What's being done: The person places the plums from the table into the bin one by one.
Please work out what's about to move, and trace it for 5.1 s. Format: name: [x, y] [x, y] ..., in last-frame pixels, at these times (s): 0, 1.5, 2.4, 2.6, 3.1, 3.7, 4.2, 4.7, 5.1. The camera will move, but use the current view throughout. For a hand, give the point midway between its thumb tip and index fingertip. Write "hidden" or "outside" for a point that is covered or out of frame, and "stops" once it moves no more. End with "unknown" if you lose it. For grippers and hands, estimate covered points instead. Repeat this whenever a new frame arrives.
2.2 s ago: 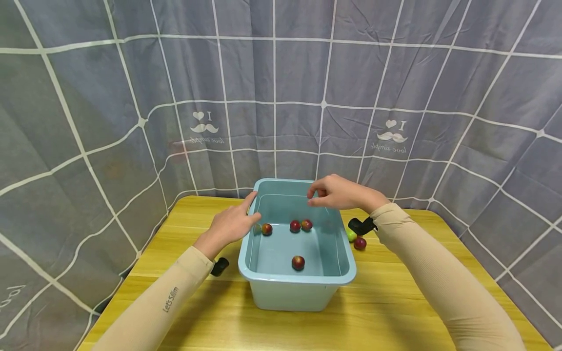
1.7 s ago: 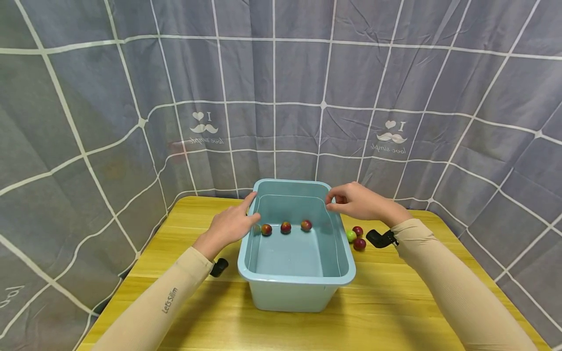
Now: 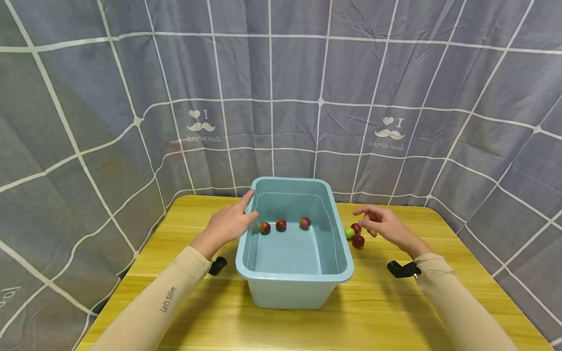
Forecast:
right hand: [354, 219] [360, 232] [358, 236] stops

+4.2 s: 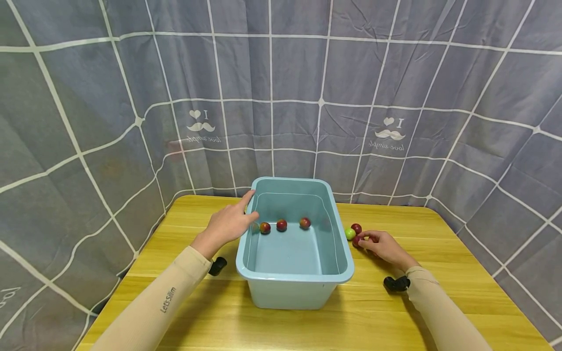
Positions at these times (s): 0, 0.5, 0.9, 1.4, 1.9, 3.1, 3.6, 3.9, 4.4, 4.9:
dark red plum: [357, 241] [359, 241] [360, 240] [360, 233] [357, 219] [341, 197] [330, 193] [320, 193] [306, 194] [292, 199]
right hand: [356, 241] [356, 241] [358, 241] [358, 233] [355, 220] [339, 198] [327, 193] [318, 195] [303, 195] [289, 201]

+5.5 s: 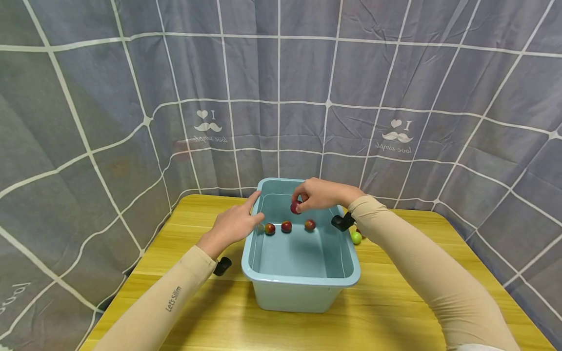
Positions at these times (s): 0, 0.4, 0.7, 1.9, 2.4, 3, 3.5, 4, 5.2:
dark red plum: [296, 208] [311, 255] stops
right hand: [292, 209] [294, 209] [300, 206] [335, 201] [344, 203] [351, 207] [354, 211] [355, 216] [362, 226]

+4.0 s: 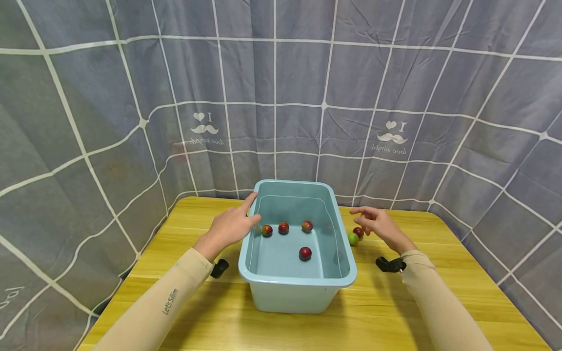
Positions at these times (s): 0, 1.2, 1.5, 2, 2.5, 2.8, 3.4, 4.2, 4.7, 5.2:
red and yellow plum: [358, 232] [358, 232] [358, 232] [358, 232] [358, 232] [357, 231] [358, 232] [358, 230] [358, 232] [378, 241]
left hand: [255, 203] [254, 203] [255, 203] [255, 203] [254, 203] [255, 203] [255, 203] [255, 202] [254, 203] [260, 215]
right hand: [351, 217] [358, 227] [358, 228] [358, 228] [357, 230] [357, 231] [357, 231] [357, 231] [357, 233] [366, 238]

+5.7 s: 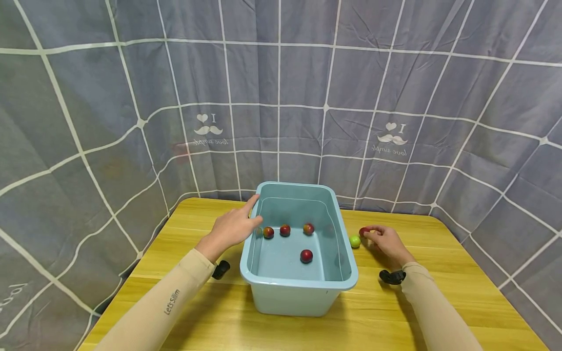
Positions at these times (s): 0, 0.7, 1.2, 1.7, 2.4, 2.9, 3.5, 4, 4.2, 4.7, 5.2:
red and yellow plum: [364, 232] [366, 223] [363, 216] [361, 208] [353, 200] [345, 197] [331, 196] [316, 197] [311, 198] [303, 202] [302, 206]
right hand: [362, 232] [363, 223] [361, 215] [359, 209] [351, 202] [342, 198] [327, 196] [313, 197] [307, 200] [299, 204] [299, 209]

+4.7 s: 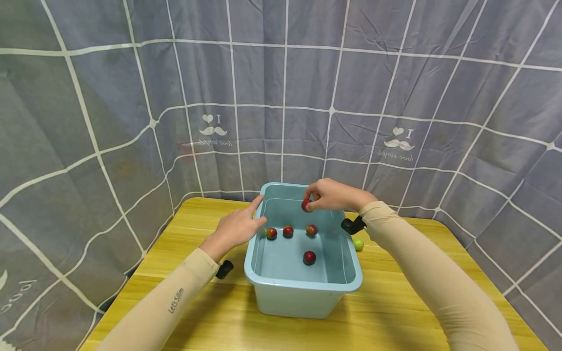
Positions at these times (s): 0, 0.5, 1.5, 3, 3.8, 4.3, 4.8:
red and yellow plum: [306, 205] [305, 209] [300, 231] stops
right hand: [302, 207] [302, 212] [307, 206] [340, 207] [355, 213] [360, 219] [360, 225]

